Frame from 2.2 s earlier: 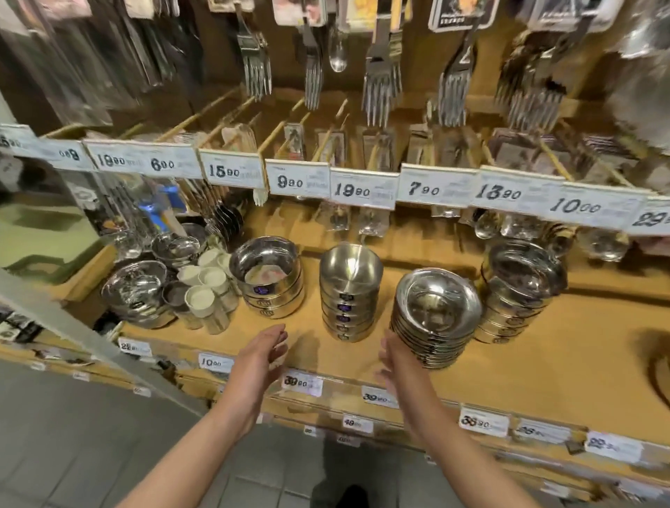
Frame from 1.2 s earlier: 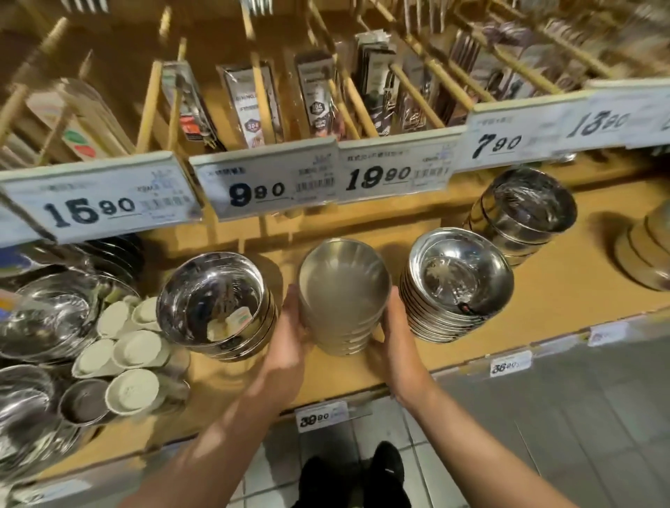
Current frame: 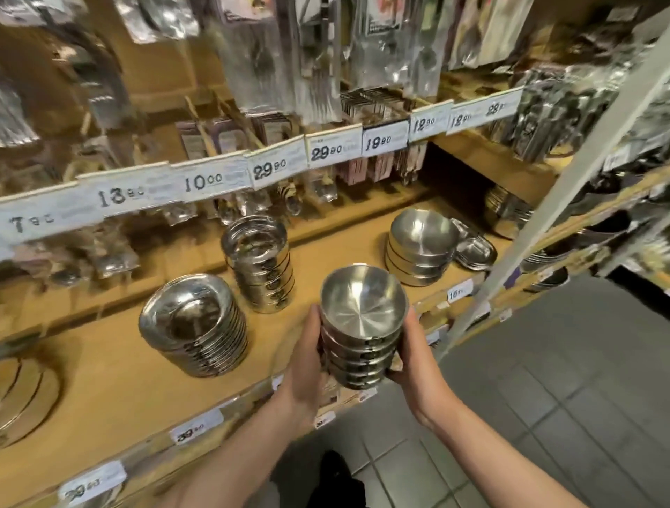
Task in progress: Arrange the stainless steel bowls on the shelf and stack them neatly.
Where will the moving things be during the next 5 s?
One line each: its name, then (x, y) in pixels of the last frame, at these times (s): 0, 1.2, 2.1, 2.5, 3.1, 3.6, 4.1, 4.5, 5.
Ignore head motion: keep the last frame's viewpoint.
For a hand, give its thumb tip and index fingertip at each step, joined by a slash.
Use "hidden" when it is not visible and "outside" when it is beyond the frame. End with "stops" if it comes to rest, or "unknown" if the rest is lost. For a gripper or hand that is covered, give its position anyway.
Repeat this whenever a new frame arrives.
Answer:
stack of small brushed steel bowls: (362, 325) (342, 226) stops
tall stack of thin shiny rimmed steel bowls: (195, 325) (195, 325) (195, 325) (195, 325) (195, 320) (222, 338) (343, 284) (329, 283) (332, 282)
left hand: (318, 301)/(355, 304) (320, 240)/(325, 243) (358, 292)/(366, 291) (209, 374)/(218, 367) (136, 324)/(171, 318) (168, 346)/(197, 339) (298, 287)/(315, 282) (287, 281)/(302, 280) (305, 340)/(320, 337)
right hand: (403, 304)/(378, 292) (374, 234)/(361, 230) (416, 279)/(405, 282) (321, 297)/(305, 297) (227, 294)/(212, 287) (262, 307)/(244, 302) (369, 267)/(353, 264) (359, 263)/(339, 266) (394, 278)/(380, 281)

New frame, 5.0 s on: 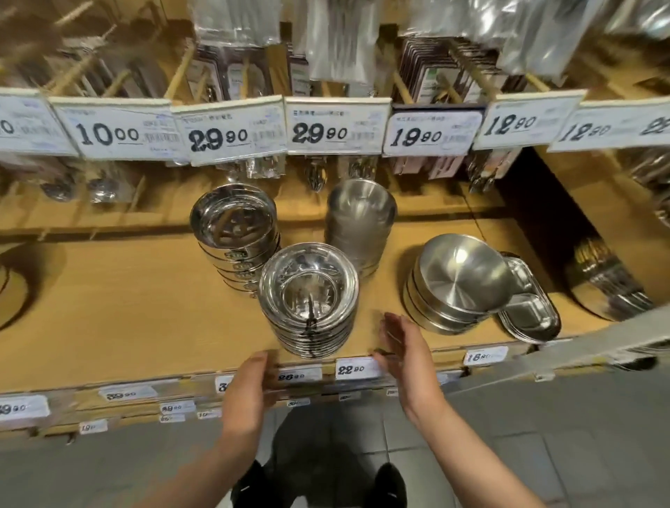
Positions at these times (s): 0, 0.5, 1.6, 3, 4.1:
stack of three wide brushed steel bowls: (457, 283) (457, 283) (465, 298) (44, 352) (103, 270)
left hand: (261, 354)/(282, 354) (399, 313)/(410, 315) (414, 281)/(438, 284) outside (35, 259)/(56, 258)
right hand: (397, 319)/(378, 316) (519, 321)/(498, 313) (541, 286)/(512, 277) (67, 318)/(27, 332) (137, 260)/(127, 253)

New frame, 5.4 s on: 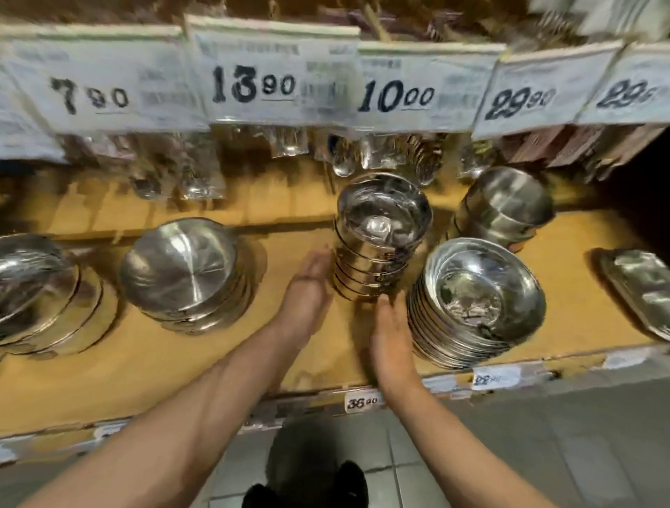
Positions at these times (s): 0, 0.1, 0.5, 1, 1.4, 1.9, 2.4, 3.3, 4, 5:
stack of small brushed steel bowls: (500, 209) (500, 209) (500, 209) (500, 209) (500, 209) (500, 209) (500, 209) (500, 209) (500, 209) (471, 234)
tall stack of thin shiny rimmed steel bowls: (474, 303) (474, 303) (474, 303) (474, 303) (474, 303) (474, 303) (463, 302) (628, 288) (633, 282) (633, 282)
stack of five polished steel bowls: (378, 236) (379, 235) (360, 234) (331, 248) (325, 250) stops
left hand: (328, 253)/(334, 243) (337, 253)/(352, 249) (319, 255)/(339, 266) (289, 260)/(313, 260) (278, 274)/(302, 265) (368, 322)/(376, 324) (417, 279)/(414, 280) (583, 265)/(614, 272) (461, 274)/(468, 273) (436, 263)/(436, 243)
right hand: (384, 293)/(397, 277) (383, 289)/(400, 267) (362, 299)/(385, 268) (357, 296)/(369, 271) (362, 304)/(367, 279) (516, 383)/(498, 369) (521, 299)/(489, 289) outside/(628, 279) (566, 323)/(555, 309) (489, 259)/(475, 236)

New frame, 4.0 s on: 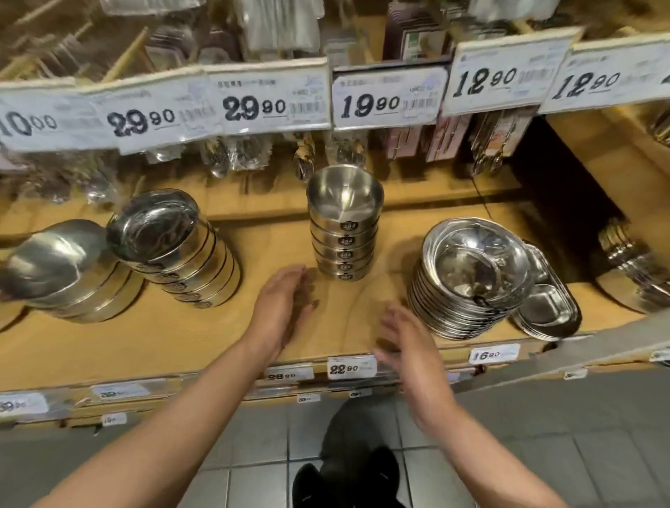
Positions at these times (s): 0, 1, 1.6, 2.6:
stack of small brushed steel bowls: (344, 221) (314, 231) stops
tall stack of thin shiny rimmed steel bowls: (469, 278) (469, 278) (469, 278) (456, 249)
left hand: (300, 269)/(313, 268) (291, 259)/(298, 239) (286, 287)/(292, 275) (415, 251)/(435, 247)
right hand: (394, 317)/(380, 303) (339, 255)/(339, 232) (350, 283)/(352, 265) (503, 256)/(479, 251)

